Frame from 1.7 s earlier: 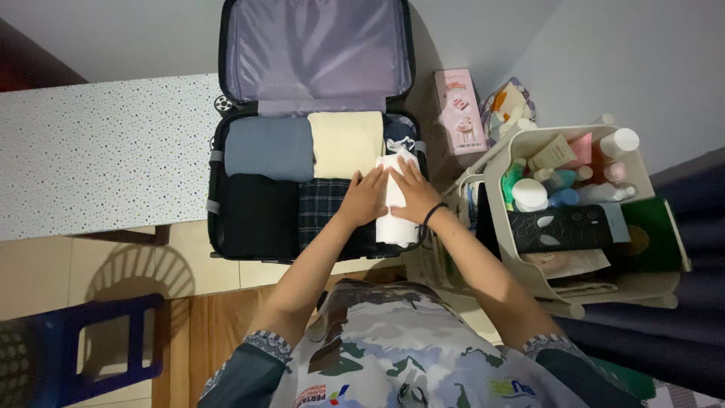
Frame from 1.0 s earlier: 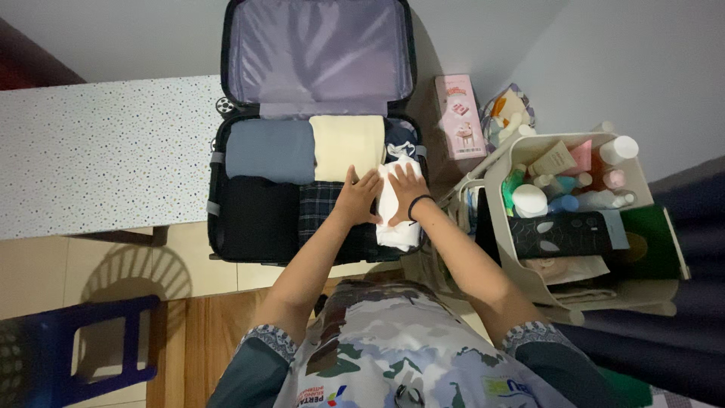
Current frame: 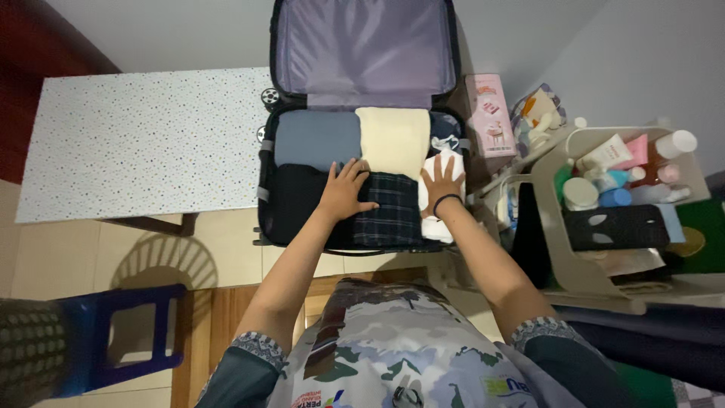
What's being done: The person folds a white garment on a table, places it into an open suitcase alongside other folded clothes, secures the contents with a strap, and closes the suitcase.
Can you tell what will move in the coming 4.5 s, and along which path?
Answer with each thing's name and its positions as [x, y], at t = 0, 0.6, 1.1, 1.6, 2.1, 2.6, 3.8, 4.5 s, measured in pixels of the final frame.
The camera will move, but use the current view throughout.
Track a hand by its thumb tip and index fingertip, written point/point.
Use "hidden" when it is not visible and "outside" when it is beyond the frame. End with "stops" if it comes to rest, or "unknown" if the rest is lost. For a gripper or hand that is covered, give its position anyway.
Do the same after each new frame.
brown hard-shell suitcase with purple lining: [365, 118] [365, 118] [373, 144] [364, 146] [363, 139] [354, 138] [357, 131] [356, 141]
folded white garment: [442, 195] [456, 204] [444, 245] stops
left hand: [376, 207]/[365, 172] [338, 158]/[331, 140] [293, 132]/[287, 126] [273, 116]/[263, 125] [279, 111]/[269, 116] [270, 116]/[262, 122] [270, 123]/[256, 127] [358, 191]/[348, 161]
right hand: [424, 217]/[424, 169] [448, 151]/[455, 136] [465, 137]/[482, 125] [471, 122]/[476, 131] [475, 119]/[480, 126] [463, 117]/[468, 123] [452, 122]/[468, 118] [391, 178]/[400, 149]

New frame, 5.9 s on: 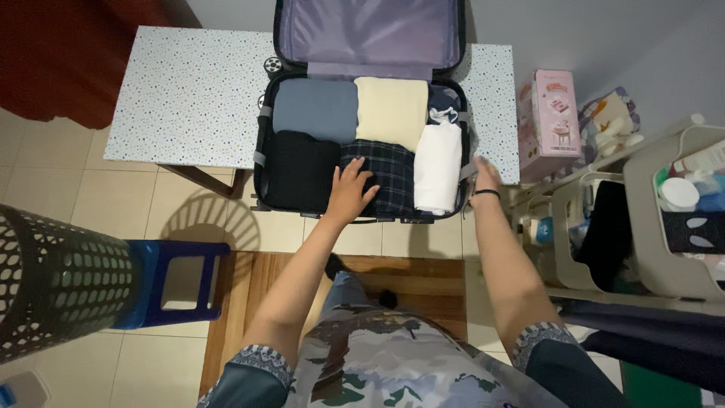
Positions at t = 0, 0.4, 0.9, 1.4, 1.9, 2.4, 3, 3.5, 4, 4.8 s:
gray strap with buckle half: [470, 165] [447, 135] [434, 164] [454, 185] [456, 203] [456, 203] [456, 203] [456, 203] [456, 203] [449, 210]
gray strap with buckle half: [259, 136] [259, 136] [259, 136] [259, 136] [270, 197] [265, 196] [212, 178] [242, 176] [316, 192] [335, 194]
left hand: [376, 188]/[369, 174] [370, 184]/[365, 173] [367, 183]/[364, 173] [343, 178]/[340, 167] [295, 183]/[286, 187] [312, 194]/[317, 199] [305, 181]/[294, 174] [334, 167]/[334, 157] [369, 186]/[365, 181] [368, 190]/[371, 188]
right hand: [475, 152]/[475, 157] [435, 141]/[441, 130] [425, 169]/[436, 163] [410, 192]/[422, 183] [332, 174]/[330, 158] [315, 157]/[317, 146] [293, 154]/[288, 142] [342, 158]/[337, 142] [398, 190]/[400, 184] [443, 219]/[441, 217]

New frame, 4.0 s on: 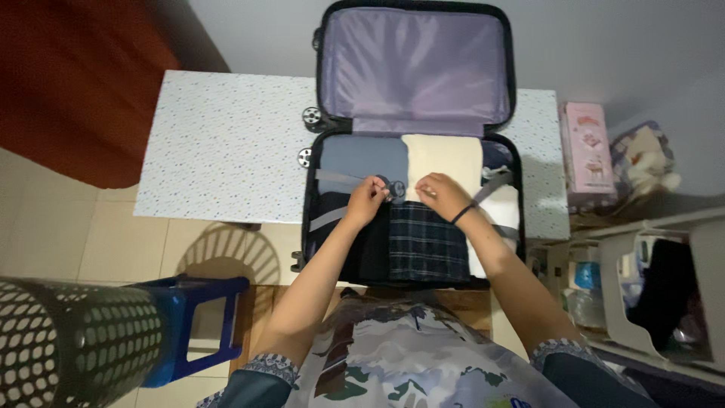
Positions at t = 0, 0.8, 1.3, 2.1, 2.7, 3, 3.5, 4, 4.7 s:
gray strap with buckle half: [483, 196] [469, 210] [463, 200] [454, 192] [458, 192] [456, 189] [457, 187] [460, 186] [469, 191]
gray strap with buckle half: [360, 193] [369, 196] [374, 195] [378, 192] [379, 190] [379, 187] [379, 184] [378, 187] [382, 190]
left hand: [386, 192]/[382, 187] [384, 196]/[387, 194] [387, 192]/[390, 190] [394, 187]/[398, 186] [399, 187]/[402, 184] [400, 187]/[401, 185] [401, 186]/[402, 184] [398, 190]/[397, 188] [396, 201]/[395, 191]
right hand: [418, 193]/[420, 188] [459, 221]/[457, 219] [450, 201]/[452, 197] [434, 190]/[433, 191] [425, 175]/[426, 171] [423, 171]/[420, 171] [420, 170]/[417, 169] [415, 180]/[418, 176] [426, 189]/[434, 192]

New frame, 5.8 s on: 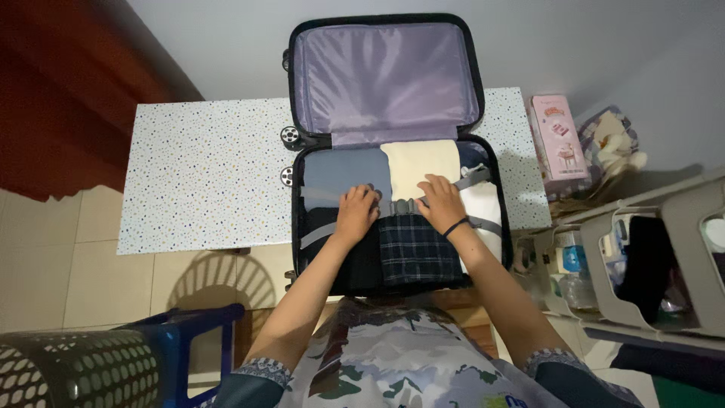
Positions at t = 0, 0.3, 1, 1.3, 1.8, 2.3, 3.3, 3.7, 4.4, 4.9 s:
brown hard-shell suitcase with purple lining: [393, 147] [393, 147] [393, 147] [393, 147] [471, 152] [481, 146] [485, 129] [484, 123] [483, 113] [482, 101]
left hand: [376, 212]/[376, 199] [380, 199]/[377, 189] [390, 126]/[386, 122] [380, 105]/[376, 102] [343, 100]/[340, 87] [341, 89]/[331, 96] [339, 81]/[329, 89] [337, 74]/[327, 83] [335, 63]/[324, 69] [331, 52]/[320, 57]
right hand: [418, 202]/[421, 186] [421, 189]/[426, 171] [464, 128]/[472, 111] [493, 109]/[503, 94] [540, 94]/[554, 75] [562, 88]/[572, 86] [563, 73]/[569, 82] [560, 74]/[567, 82] [563, 62]/[572, 62] [562, 54]/[568, 47]

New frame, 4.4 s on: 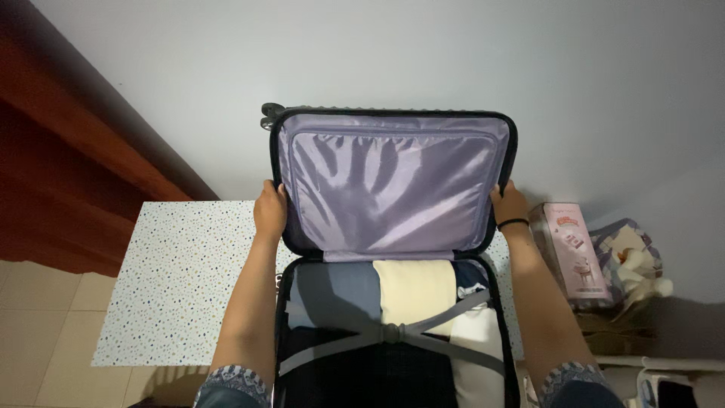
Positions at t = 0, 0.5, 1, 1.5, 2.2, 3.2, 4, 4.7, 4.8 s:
brown hard-shell suitcase with purple lining: [392, 256] [387, 247] [384, 241] [385, 236] [384, 233] [386, 237] [384, 224] [375, 223] [373, 223]
left hand: [283, 185]/[273, 189] [277, 177]/[267, 180] [275, 177]/[267, 180] [269, 178]/[261, 181] [268, 173]/[262, 170] [287, 132]/[275, 114] [345, 127]/[350, 111] [346, 138]/[342, 121] [344, 141]/[338, 124]
right hand: [494, 186]/[503, 186] [490, 181]/[496, 175] [490, 179]/[496, 178] [487, 176]/[496, 178] [501, 154]/[510, 153] [496, 130]/[496, 111] [438, 126]/[449, 111] [392, 134]/[399, 118] [389, 136]/[396, 121]

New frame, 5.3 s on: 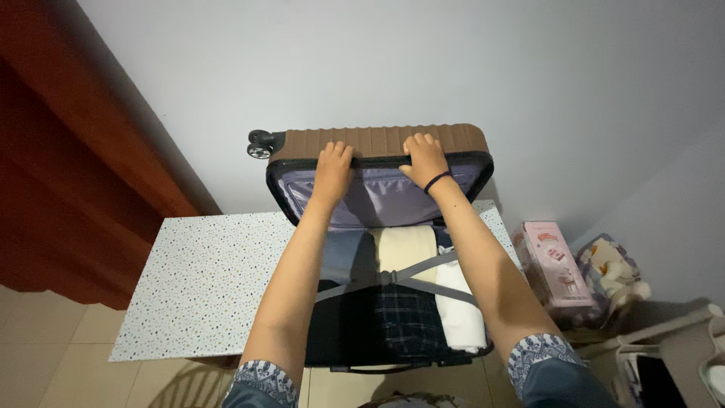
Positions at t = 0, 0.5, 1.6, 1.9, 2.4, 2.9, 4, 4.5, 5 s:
brown hard-shell suitcase with purple lining: [383, 233] [387, 238] [398, 291] [396, 305] [389, 322] [382, 335] [396, 329] stops
left hand: [349, 167]/[352, 150] [361, 193]/[361, 176] [366, 312]/[380, 264] [366, 343]/[383, 294] [358, 381]/[382, 343] [355, 389]/[378, 367] [355, 379]/[359, 378] [356, 372]/[358, 365] [352, 376]/[362, 375]
right hand: [402, 169]/[409, 154] [413, 189]/[416, 171] [426, 305]/[412, 254] [423, 331]/[412, 284] [417, 372]/[406, 333] [407, 396]/[402, 363] [425, 369]/[416, 372] [447, 368]/[439, 357] [470, 369]/[443, 365]

